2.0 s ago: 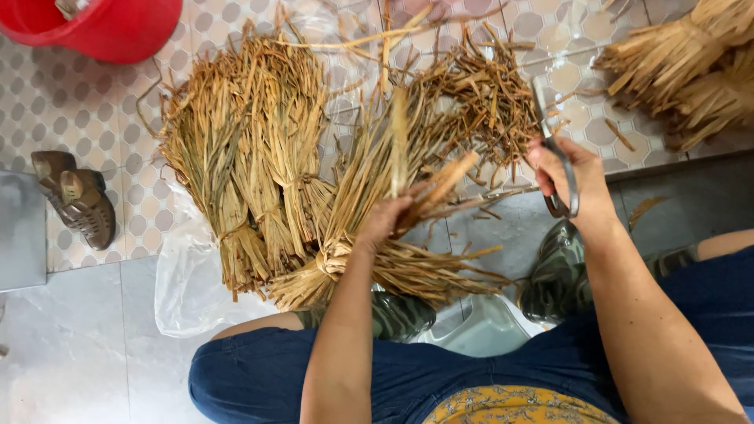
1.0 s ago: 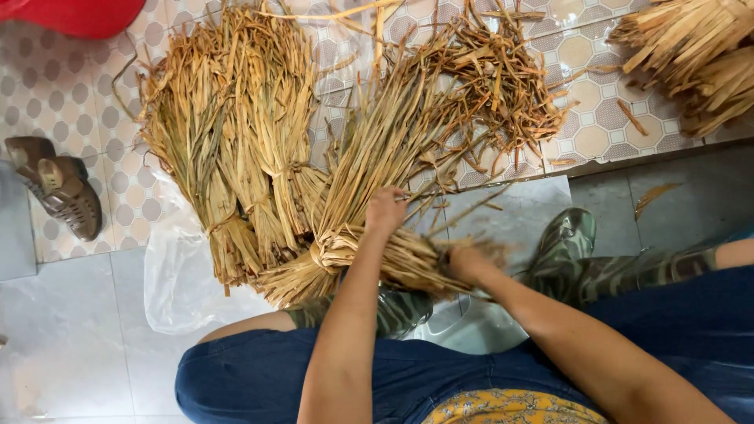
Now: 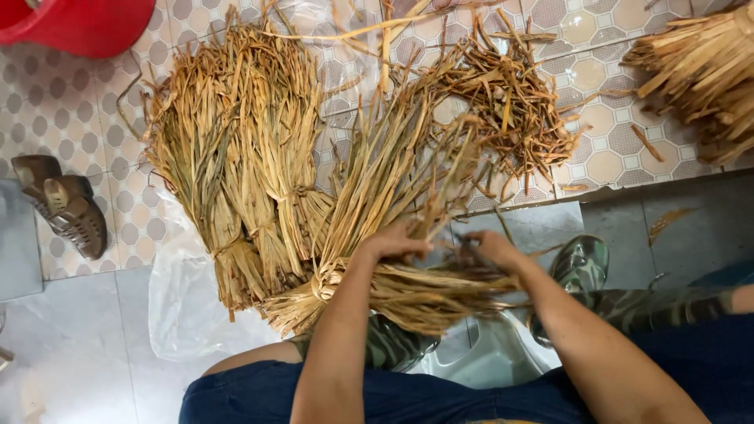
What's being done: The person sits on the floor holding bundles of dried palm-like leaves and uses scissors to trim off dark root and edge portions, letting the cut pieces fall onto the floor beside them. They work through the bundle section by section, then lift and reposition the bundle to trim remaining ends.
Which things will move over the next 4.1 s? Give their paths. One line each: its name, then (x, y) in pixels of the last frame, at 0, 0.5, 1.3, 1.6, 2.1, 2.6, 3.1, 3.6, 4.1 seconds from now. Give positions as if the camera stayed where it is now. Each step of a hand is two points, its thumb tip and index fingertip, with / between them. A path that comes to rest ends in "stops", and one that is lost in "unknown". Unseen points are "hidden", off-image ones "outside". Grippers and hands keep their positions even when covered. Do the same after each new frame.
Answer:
metal scissors with dark handles: (462, 247) (512, 198) (475, 237) (481, 233) (492, 226) (471, 255) (483, 228) stops
left hand: (427, 246)/(416, 229) (415, 216)/(414, 222) (407, 211)/(408, 212) (414, 217)/(413, 216) (407, 213)/(411, 214) (410, 221)/(417, 222) (406, 215)/(422, 213) (415, 219)/(435, 227) (415, 219)/(429, 228)
right hand: (461, 254)/(461, 245) (495, 202)/(502, 187) (461, 258)/(472, 233) (464, 245)/(471, 223) (472, 237)/(475, 226) (452, 253)/(452, 245) (466, 239)/(477, 209) (461, 238)/(478, 205) (463, 237)/(483, 203)

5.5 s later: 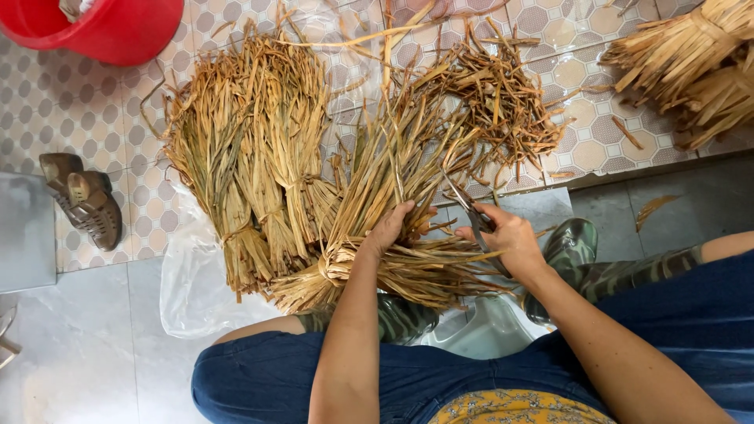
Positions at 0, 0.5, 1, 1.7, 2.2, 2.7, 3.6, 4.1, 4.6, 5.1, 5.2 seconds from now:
metal scissors with dark handles: (472, 214) (490, 214) (522, 184) (512, 184) (491, 197) (493, 210) (435, 253) (423, 266) (429, 265) (431, 248) (442, 232)
left hand: (411, 201)/(433, 210) (415, 205)/(430, 213) (410, 204)/(424, 211) (420, 215)/(421, 219) (428, 217)/(427, 209) (431, 217)/(429, 206) (423, 230)/(413, 208) (395, 194)/(386, 166) (437, 230)/(423, 199) (418, 210)/(416, 207) (407, 201)/(407, 203)
right hand: (458, 233)/(475, 211) (469, 215)/(483, 196) (501, 184)/(505, 187) (493, 188)/(497, 185) (472, 204)/(484, 190) (474, 216)/(482, 214) (433, 254)/(436, 243) (423, 274)/(425, 266) (429, 271)/(429, 264) (434, 259)/(436, 249) (445, 245)/(447, 233)

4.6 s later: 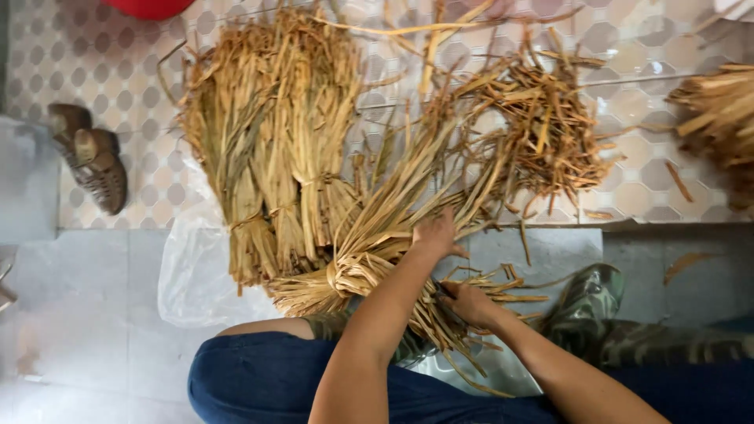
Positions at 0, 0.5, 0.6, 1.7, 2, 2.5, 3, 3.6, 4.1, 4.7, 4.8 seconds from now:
metal scissors with dark handles: (442, 289) (446, 272) (462, 259) (486, 259) (479, 250) (481, 266) (516, 241) (472, 264) (490, 255) (532, 251) (543, 258)
tied bundle of dried leaves, fanned out: (386, 239) (384, 245) (380, 245) (380, 257) stops
left hand: (456, 256)/(444, 218) (442, 239)/(439, 232) (431, 227)/(430, 226) (425, 228)/(427, 227) (428, 228)/(426, 229) (428, 221)/(426, 220) (418, 214)/(430, 217) (425, 217)/(424, 218) (432, 224)/(429, 216) (432, 222)/(426, 215) (430, 221)/(424, 213)
right hand: (441, 297)/(441, 287) (449, 285)/(451, 274) (463, 275)/(466, 260) (468, 269)/(477, 236) (467, 266)/(478, 237) (466, 284)/(486, 249) (501, 256)/(513, 231) (463, 287)/(477, 248) (475, 271)/(489, 238) (508, 264)/(522, 236) (515, 265)/(535, 239)

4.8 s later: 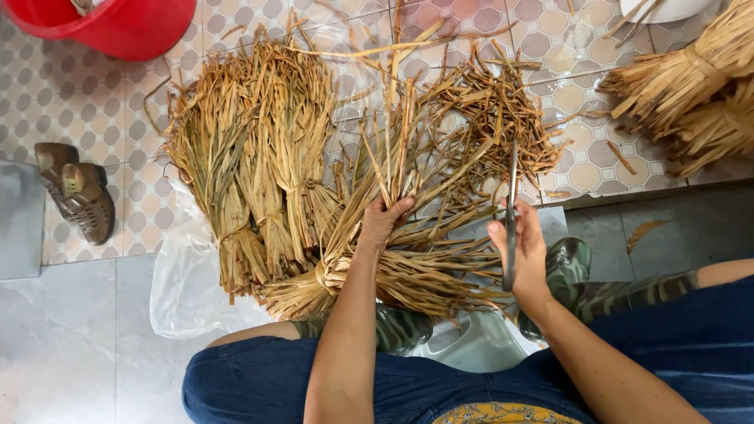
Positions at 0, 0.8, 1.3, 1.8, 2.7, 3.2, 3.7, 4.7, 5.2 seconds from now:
metal scissors with dark handles: (511, 217) (481, 217) (483, 215) (515, 198) (523, 188) (496, 209) (526, 187) (434, 270) (447, 256)
tied bundle of dried leaves, fanned out: (372, 237) (374, 238) (375, 237) (375, 237) (377, 240) (377, 241) (372, 243) (370, 250) (369, 256)
left hand: (412, 200)/(407, 196) (427, 212)/(421, 207) (417, 199)/(418, 203) (423, 205)/(418, 218) (432, 227)/(427, 230) (440, 251)/(436, 250) (453, 262)/(444, 256) (385, 185)/(362, 173) (414, 224)/(413, 220)
right hand: (488, 224)/(504, 203) (465, 231)/(483, 203) (468, 230)/(484, 204) (501, 202)/(507, 189) (511, 191)/(506, 189) (488, 209)/(484, 215) (500, 187)/(521, 173) (439, 282)/(431, 270) (452, 267)/(445, 249)

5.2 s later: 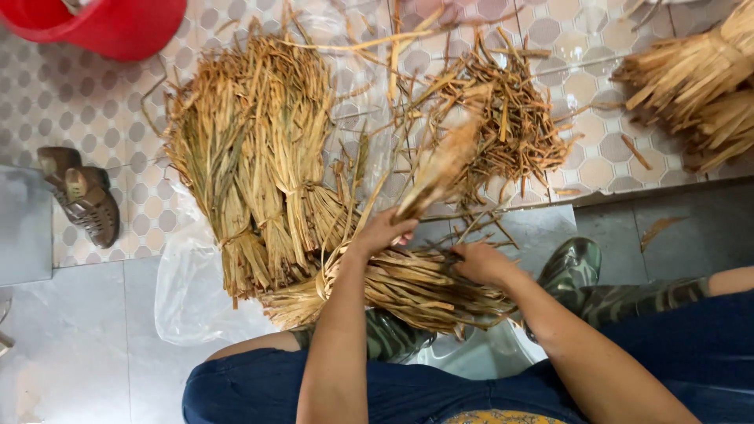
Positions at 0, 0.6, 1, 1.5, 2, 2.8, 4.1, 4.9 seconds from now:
metal scissors with dark handles: (452, 259) (483, 249) (479, 221) (509, 204) (465, 245) (456, 238) (444, 220) (471, 222)
left hand: (417, 228)/(416, 223) (386, 213)/(390, 212) (390, 222)/(389, 221) (390, 219)/(390, 217) (385, 213)/(385, 211) (400, 211)/(402, 206) (401, 201)/(402, 201) (405, 204)/(405, 197)
right hand: (457, 271)/(451, 251) (477, 273)/(478, 239) (473, 226)/(462, 221) (494, 209)/(489, 207) (452, 245)/(449, 250) (446, 255)/(458, 224) (433, 243)/(447, 210) (455, 234)/(468, 206)

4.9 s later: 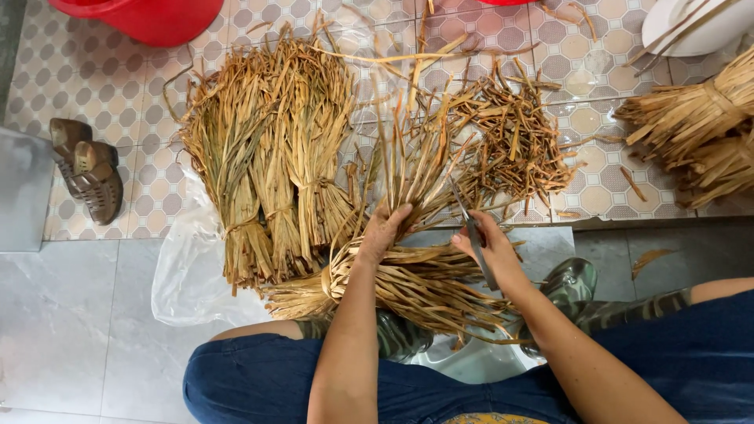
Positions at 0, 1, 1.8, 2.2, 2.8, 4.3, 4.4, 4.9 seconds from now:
metal scissors with dark handles: (471, 228) (472, 226) (481, 219) (479, 224) (485, 220) (490, 235) (484, 236) (483, 227)
left hand: (410, 206)/(410, 201) (407, 207)/(408, 214) (414, 215)/(412, 223) (407, 212)/(407, 212) (406, 214)/(408, 214) (424, 223)/(419, 233) (426, 224)/(421, 232) (430, 232)/(423, 241)
right hand: (456, 237)/(470, 215) (457, 240)/(467, 217) (464, 232)/(474, 210) (465, 230)/(471, 213) (466, 229)/(473, 212) (471, 236)/(478, 214) (463, 240)/(473, 219) (464, 237)/(473, 217)

